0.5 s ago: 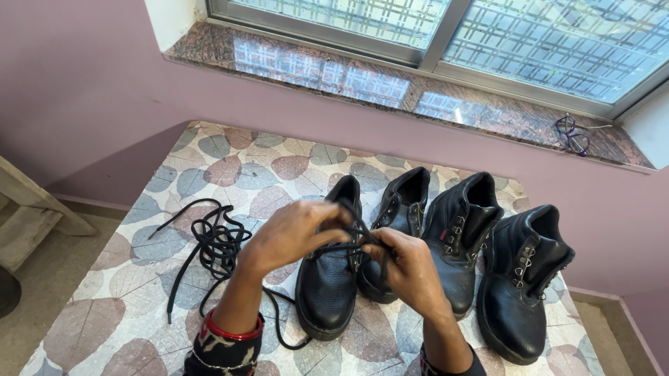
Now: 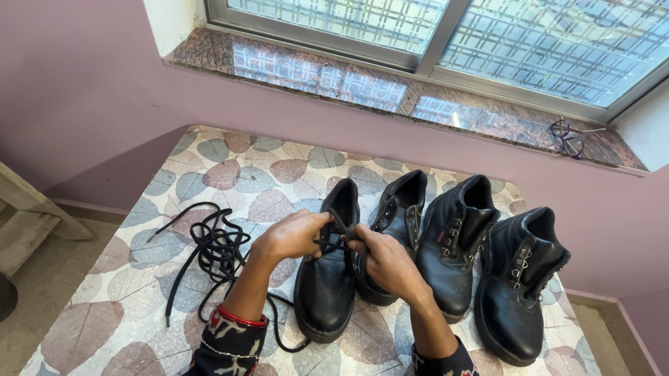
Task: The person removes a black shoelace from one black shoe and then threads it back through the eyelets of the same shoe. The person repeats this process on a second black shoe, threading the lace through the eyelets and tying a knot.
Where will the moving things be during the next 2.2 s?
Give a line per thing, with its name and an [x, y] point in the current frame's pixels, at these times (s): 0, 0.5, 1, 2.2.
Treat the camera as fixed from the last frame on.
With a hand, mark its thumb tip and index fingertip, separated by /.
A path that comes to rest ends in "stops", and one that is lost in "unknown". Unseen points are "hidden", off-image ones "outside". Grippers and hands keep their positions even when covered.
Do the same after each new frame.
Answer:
black shoelace: [341, 231] [337, 230] [355, 229] [372, 239]
left hand: [316, 253]/[328, 228] [324, 237]/[338, 217] [323, 231]/[338, 212] [320, 216]/[324, 216]
right hand: [354, 241]/[355, 237] [352, 245]/[355, 238] [377, 224]/[375, 230] [395, 219]/[390, 217]

